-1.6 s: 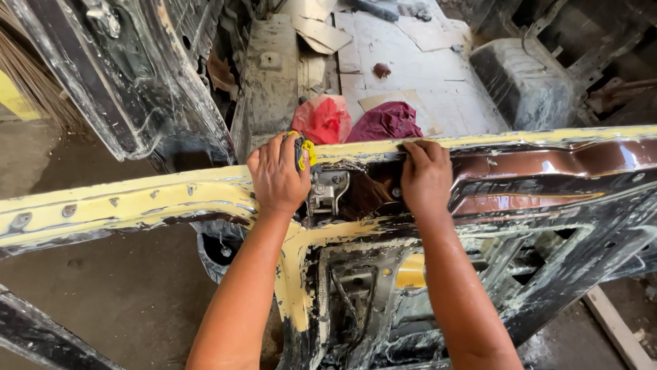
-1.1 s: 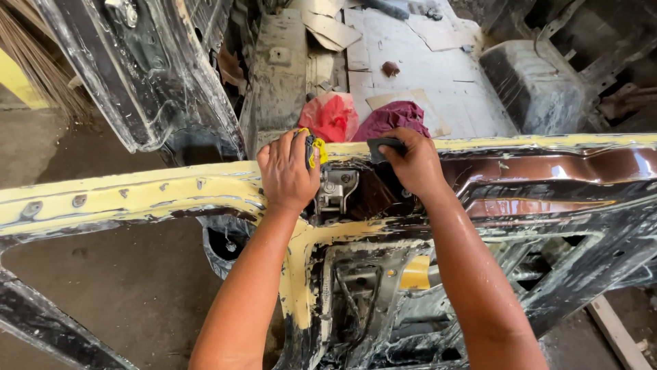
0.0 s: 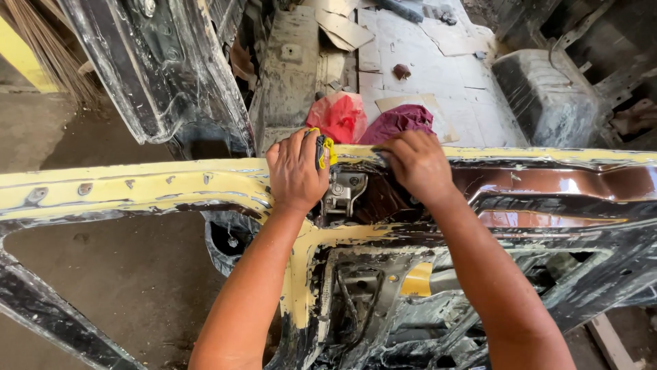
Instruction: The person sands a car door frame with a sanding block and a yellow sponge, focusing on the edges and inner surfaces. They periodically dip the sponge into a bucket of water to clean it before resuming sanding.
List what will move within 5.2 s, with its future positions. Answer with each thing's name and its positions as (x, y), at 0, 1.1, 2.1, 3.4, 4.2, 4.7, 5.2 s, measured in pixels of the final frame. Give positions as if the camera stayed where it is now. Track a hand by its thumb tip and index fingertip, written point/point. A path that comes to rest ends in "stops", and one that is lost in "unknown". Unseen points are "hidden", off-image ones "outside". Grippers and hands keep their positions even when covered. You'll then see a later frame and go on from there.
yellow and gray sponge: (324, 150) (325, 152) (346, 147) (279, 180) stops
dark gray sanding block: (382, 156) (342, 151) (442, 153) (343, 160) (311, 154) (316, 151) (331, 153)
left hand: (326, 154)/(313, 131) (326, 154)/(315, 131) (344, 154)/(339, 129) (281, 173)/(272, 152) (280, 183)/(272, 154) (279, 180)/(271, 153) (279, 175)/(270, 152)
right hand: (375, 156)/(378, 149) (344, 154)/(352, 141) (434, 151)/(445, 143) (339, 160)/(346, 148) (310, 157)/(318, 140) (312, 159)/(317, 132) (322, 158)/(324, 127)

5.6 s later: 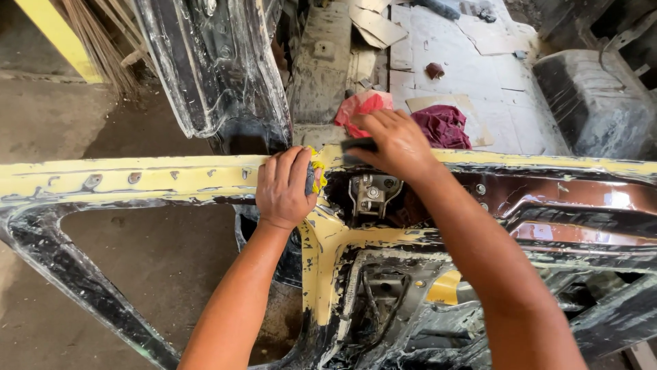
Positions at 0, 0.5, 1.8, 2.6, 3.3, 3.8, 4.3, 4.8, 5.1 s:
yellow and gray sponge: (315, 175) (317, 175) (318, 177) (440, 158) (330, 178) (323, 175) stops
dark gray sanding block: (357, 150) (374, 157) (378, 157) (481, 169) (419, 166) (416, 164) (403, 167) (441, 167) (466, 168)
left hand: (317, 171)/(309, 148) (316, 171)/(308, 147) (319, 170)/(311, 148) (441, 163)/(436, 143) (329, 171)/(330, 150) (328, 167)/(323, 148) stops
right hand: (349, 154)/(355, 125) (362, 159)/(371, 132) (368, 160)/(376, 133) (476, 169)/(491, 156) (426, 160)/(433, 148) (435, 162)/(433, 155) (419, 165)/(415, 158) (410, 162)/(406, 154) (471, 167)/(464, 155)

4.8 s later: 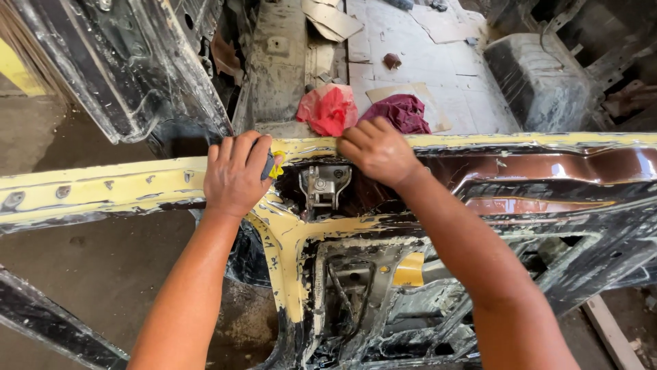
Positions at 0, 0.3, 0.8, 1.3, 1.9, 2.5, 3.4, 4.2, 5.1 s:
yellow and gray sponge: (273, 165) (274, 166) (275, 166) (279, 162) (428, 147) (275, 172) (275, 167) (274, 171) (249, 151)
dark gray sanding block: (388, 149) (410, 147) (399, 147) (367, 147) (450, 136) (378, 144) (342, 143) (327, 145) (394, 143)
left hand: (275, 162)/(266, 141) (275, 160)/(266, 138) (276, 165)/(268, 139) (282, 155)/(272, 132) (414, 135)/(420, 119) (280, 171)/(272, 150) (281, 161)/(269, 145) (282, 160)/(267, 144) (248, 186)/(256, 172)
right hand: (359, 147)/(354, 140) (415, 146)/(407, 135) (405, 149)/(398, 139) (365, 147)/(362, 142) (447, 126)/(453, 124) (380, 140)/(386, 130) (340, 143)/(341, 126) (322, 153)/(326, 132) (386, 148)/(393, 134)

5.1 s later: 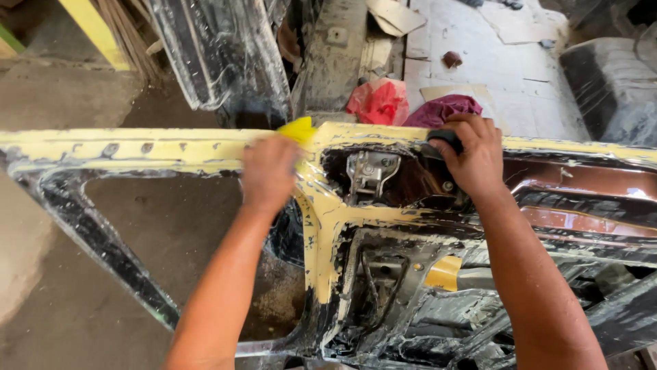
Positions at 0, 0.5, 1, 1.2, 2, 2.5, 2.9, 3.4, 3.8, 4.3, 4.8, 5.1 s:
yellow and gray sponge: (298, 134) (280, 136) (184, 145) (184, 142) (244, 149) (209, 144) (211, 145) stops
dark gray sanding block: (442, 141) (306, 158) (261, 152) (204, 149) (318, 172) (314, 167) (303, 160) (311, 162) (276, 143) (309, 145) (318, 147) (286, 154)
left hand: (293, 167)/(302, 155) (296, 171)/(296, 156) (188, 132)/(173, 129) (188, 133)/(173, 131) (245, 142)/(226, 129) (212, 137)/(198, 134) (214, 140)/(199, 130) stops
right hand: (432, 145)/(442, 131) (316, 152)/(323, 145) (259, 160)/(264, 154) (207, 184)/(213, 153) (290, 198)/(309, 170) (290, 193)/(307, 166) (275, 196)/(284, 165) (286, 193)/(304, 160) (245, 189)/(263, 144) (258, 187)/(282, 146) (276, 177)/(299, 147) (255, 193)/(266, 160)

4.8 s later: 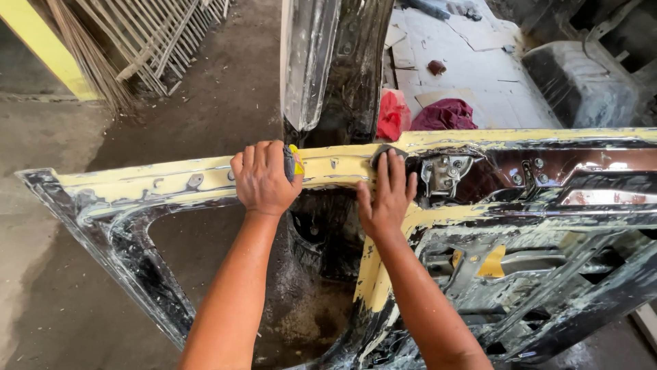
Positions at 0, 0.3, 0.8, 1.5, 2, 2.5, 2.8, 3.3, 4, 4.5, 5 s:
yellow and gray sponge: (293, 161) (295, 164) (293, 163) (293, 162) (265, 158) (268, 160) (269, 159) (277, 167) (387, 185) (400, 180) (403, 183)
dark gray sanding block: (388, 155) (357, 165) (352, 166) (389, 196) (354, 167) (307, 171) (353, 174) (413, 209) (462, 215) (382, 260) (392, 236)
left hand: (296, 154)/(281, 145) (299, 157)/(282, 146) (298, 156)/(283, 147) (295, 155)/(281, 150) (268, 152)/(256, 150) (270, 156)/(257, 150) (273, 156)/(260, 153) (279, 161)/(267, 153) (402, 218)/(406, 203) (402, 182)/(394, 171) (404, 182)/(396, 174)
right hand: (348, 187)/(367, 157) (328, 205)/(338, 171) (333, 212)/(342, 177) (360, 225)/(382, 199) (320, 203)/(328, 170) (311, 202)/(317, 170) (340, 204)/(356, 178) (378, 241)/(406, 216) (416, 234)/(448, 211) (394, 286)/(384, 260) (398, 271)/(387, 246)

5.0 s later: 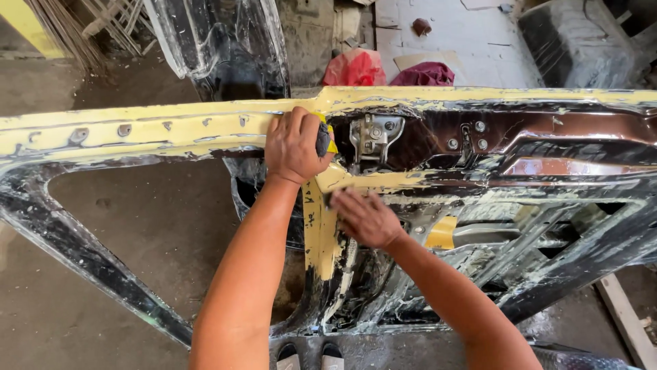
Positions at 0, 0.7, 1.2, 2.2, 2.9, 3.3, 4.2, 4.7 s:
dark gray sanding block: (333, 198) (326, 249) (329, 247) (326, 202) (324, 233) stops
right hand: (338, 235)/(326, 209) (348, 262)/(324, 248) (350, 266)/(329, 250) (340, 230)/(324, 210) (348, 249)/(324, 235) (349, 256)/(328, 236) (356, 260)/(341, 248) (358, 243)/(330, 245)

